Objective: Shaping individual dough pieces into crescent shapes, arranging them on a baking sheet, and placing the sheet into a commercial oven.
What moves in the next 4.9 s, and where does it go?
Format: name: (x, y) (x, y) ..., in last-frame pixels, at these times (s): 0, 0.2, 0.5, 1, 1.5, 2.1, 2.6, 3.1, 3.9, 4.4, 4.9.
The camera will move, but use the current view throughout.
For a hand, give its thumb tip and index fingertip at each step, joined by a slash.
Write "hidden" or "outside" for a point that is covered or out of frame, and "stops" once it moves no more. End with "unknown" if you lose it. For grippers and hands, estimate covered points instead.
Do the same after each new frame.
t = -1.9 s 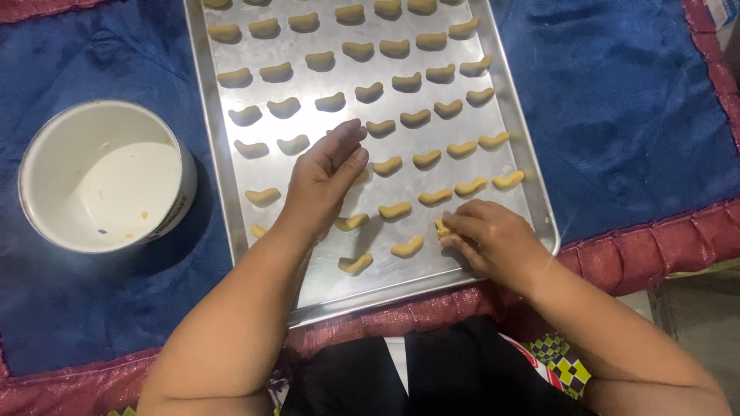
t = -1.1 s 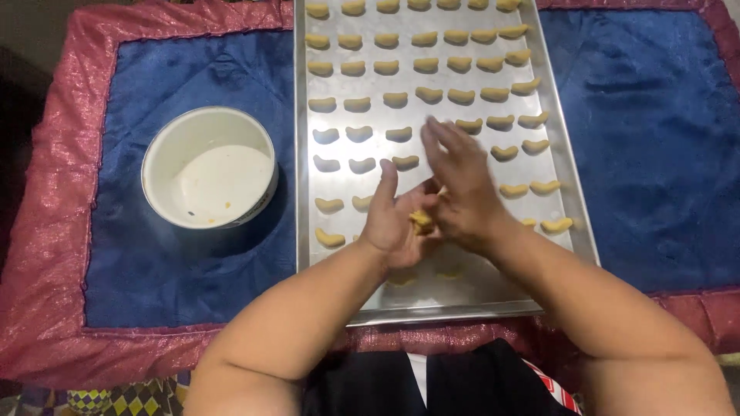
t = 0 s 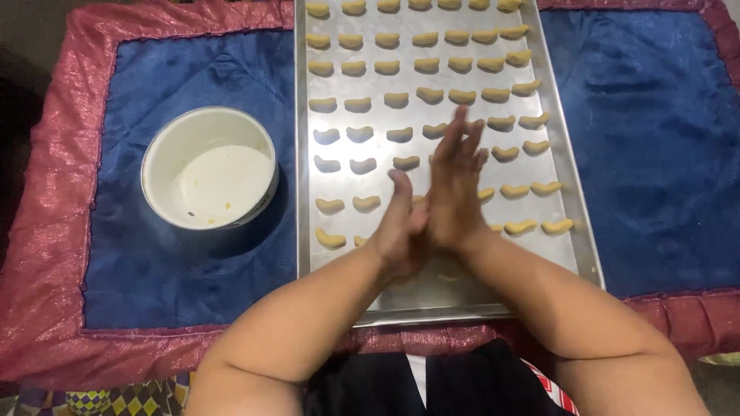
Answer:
yellow dough piece (first crescent): hidden hidden hidden hidden (428, 216) hidden hidden (405, 220) (410, 220) (406, 222) (414, 221)
left hand: (384, 168)/(462, 174) (350, 176)/(418, 154) (375, 169)/(447, 166) (353, 155)/(437, 150) (368, 165)/(455, 165) (380, 170)/(424, 143) (372, 157)/(433, 156) (367, 156)/(438, 163) (377, 158)/(444, 170) (368, 159)/(435, 165) (373, 158)/(441, 167)
right hand: (416, 186)/(458, 122) (387, 312)/(386, 202) (377, 316)/(393, 201) (390, 299)/(394, 193) (417, 221)/(447, 135) (379, 293)/(400, 168) (387, 234)/(406, 140) (524, 269)/(522, 248) (546, 272)/(521, 246) (522, 263)/(520, 250) (469, 245)/(464, 233)

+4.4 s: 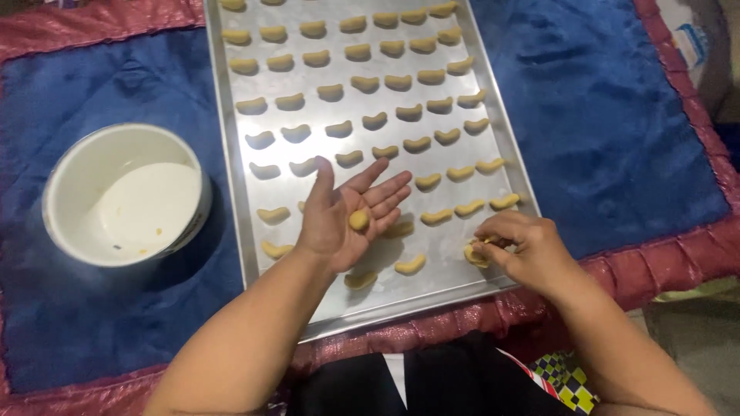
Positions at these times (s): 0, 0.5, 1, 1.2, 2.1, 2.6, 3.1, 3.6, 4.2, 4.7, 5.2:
yellow dough piece (first crescent): (360, 220) (368, 218) (365, 221) hidden hidden hidden (365, 214) hidden hidden (378, 211) hidden
left hand: (311, 158)/(384, 156) (315, 156)/(392, 158) (319, 172)/(390, 173) (301, 162)/(365, 165) (328, 171)/(385, 125) (289, 172)/(382, 150) (275, 166)/(377, 122) (329, 178)/(411, 171) (283, 164)/(382, 154) (315, 169)/(395, 161) (312, 178)/(385, 135)
right hand: (481, 247)/(477, 235) (423, 239)/(417, 227) (343, 199)/(327, 160) (333, 261)/(327, 180) (336, 240)/(369, 126) (329, 323)/(325, 204) (343, 213)/(373, 133) (328, 208)/(373, 122) (341, 292)/(342, 181) (359, 227)/(390, 116) (344, 268)/(372, 147)

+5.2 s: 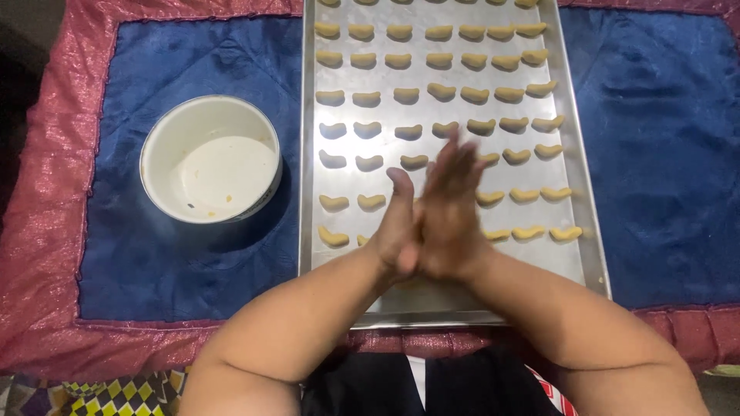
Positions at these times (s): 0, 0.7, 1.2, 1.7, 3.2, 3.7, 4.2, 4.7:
yellow dough piece (first crescent): hidden hidden (422, 226) (424, 215) hidden (495, 267) (488, 271) (490, 264)
left hand: (388, 171)/(462, 140) (379, 232)/(452, 151) (375, 182)/(460, 137) (360, 164)/(459, 152) (452, 200)/(429, 149) (411, 159)/(413, 147) (431, 171)/(416, 155) (430, 167)/(414, 154)
right hand: (398, 263)/(446, 150) (407, 284)/(440, 161) (414, 263)/(445, 145) (425, 214)/(463, 120) (450, 227)/(446, 220) (497, 271)/(498, 258) (490, 279)/(493, 267) (505, 269)/(511, 250)

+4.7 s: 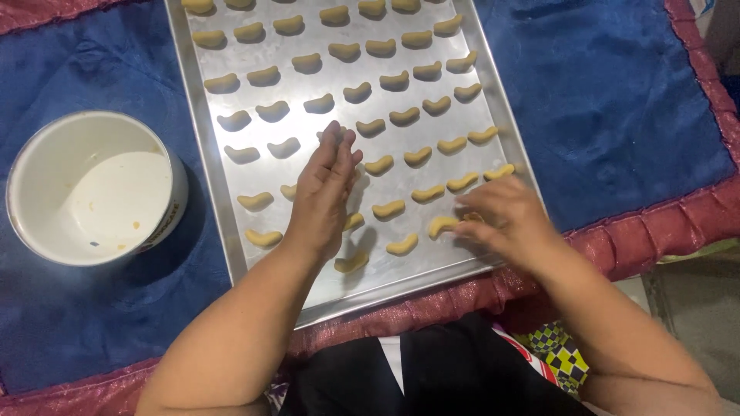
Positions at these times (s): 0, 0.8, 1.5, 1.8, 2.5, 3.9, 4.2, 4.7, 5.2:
rough lump of yellow dough: hidden (471, 217) (477, 230) (482, 229) hidden hidden (464, 211) stops
left hand: (344, 144)/(333, 124) (350, 150)/(344, 126) (358, 156)/(349, 129) (356, 156)/(346, 130) (360, 146)/(388, 151) (299, 143)/(393, 139) (276, 139)/(378, 129) (288, 134)/(400, 123) (272, 140)/(354, 125)
right hand: (453, 227)/(457, 205) (471, 236)/(466, 208) (482, 238)/(480, 227) (483, 240)/(483, 224) (362, 210)/(351, 201) (382, 230)/(372, 122) (335, 216)/(338, 151) (321, 210)/(348, 103) (326, 301)/(307, 182)

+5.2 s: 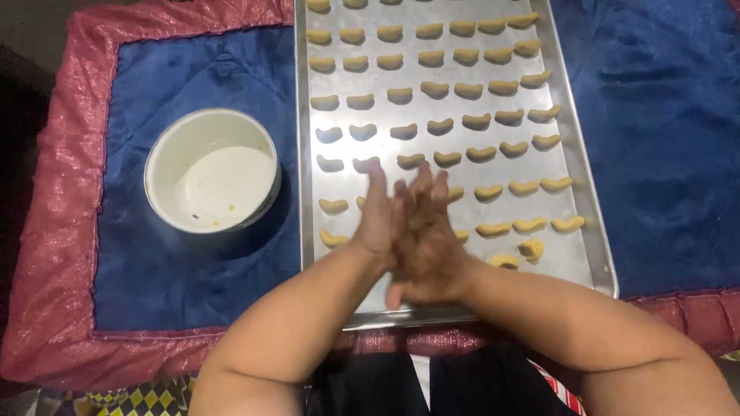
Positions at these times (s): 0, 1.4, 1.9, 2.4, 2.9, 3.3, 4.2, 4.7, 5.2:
left hand: (363, 165)/(431, 163) (397, 199)/(438, 157) (364, 166)/(442, 163) (363, 160)/(446, 147) (407, 173)/(474, 176) (385, 176)/(452, 178) (395, 170)/(447, 170) (376, 165)/(447, 163) (381, 184)/(443, 163)
right hand: (384, 316)/(390, 202) (398, 271)/(429, 154) (380, 315)/(392, 205) (422, 198)/(430, 154) (420, 197)/(449, 137) (413, 206)/(448, 140) (383, 318)/(410, 193) (402, 296)/(426, 183) (412, 234)/(458, 133)

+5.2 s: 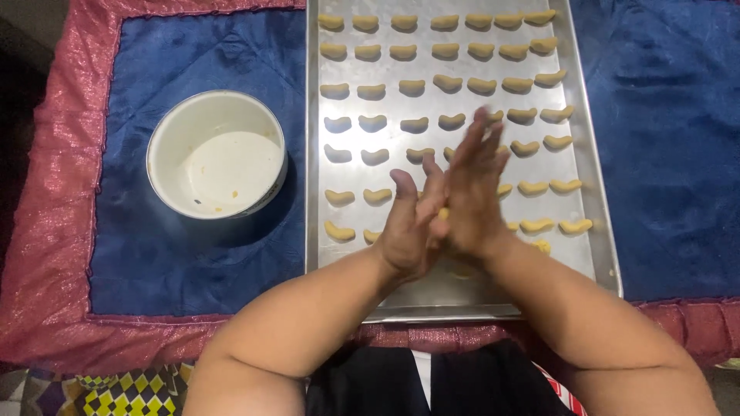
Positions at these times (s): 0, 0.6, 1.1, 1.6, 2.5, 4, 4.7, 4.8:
yellow dough piece (second crescent): (443, 214) (438, 219) (434, 224) (426, 221) (420, 202) (412, 216) (374, 286) (370, 287)
left hand: (387, 175)/(450, 155) (378, 169)/(453, 155) (403, 184)/(469, 135) (357, 162)/(461, 145) (395, 160)/(401, 126) (419, 146)/(403, 132) (357, 133)/(381, 115) (358, 133)/(383, 115)
right hand: (416, 227)/(468, 124) (403, 320)/(426, 186) (426, 257)/(462, 135) (464, 237)/(460, 118) (420, 208)/(417, 186) (413, 214)/(410, 210) (390, 294)/(380, 284) (389, 296)/(376, 287)

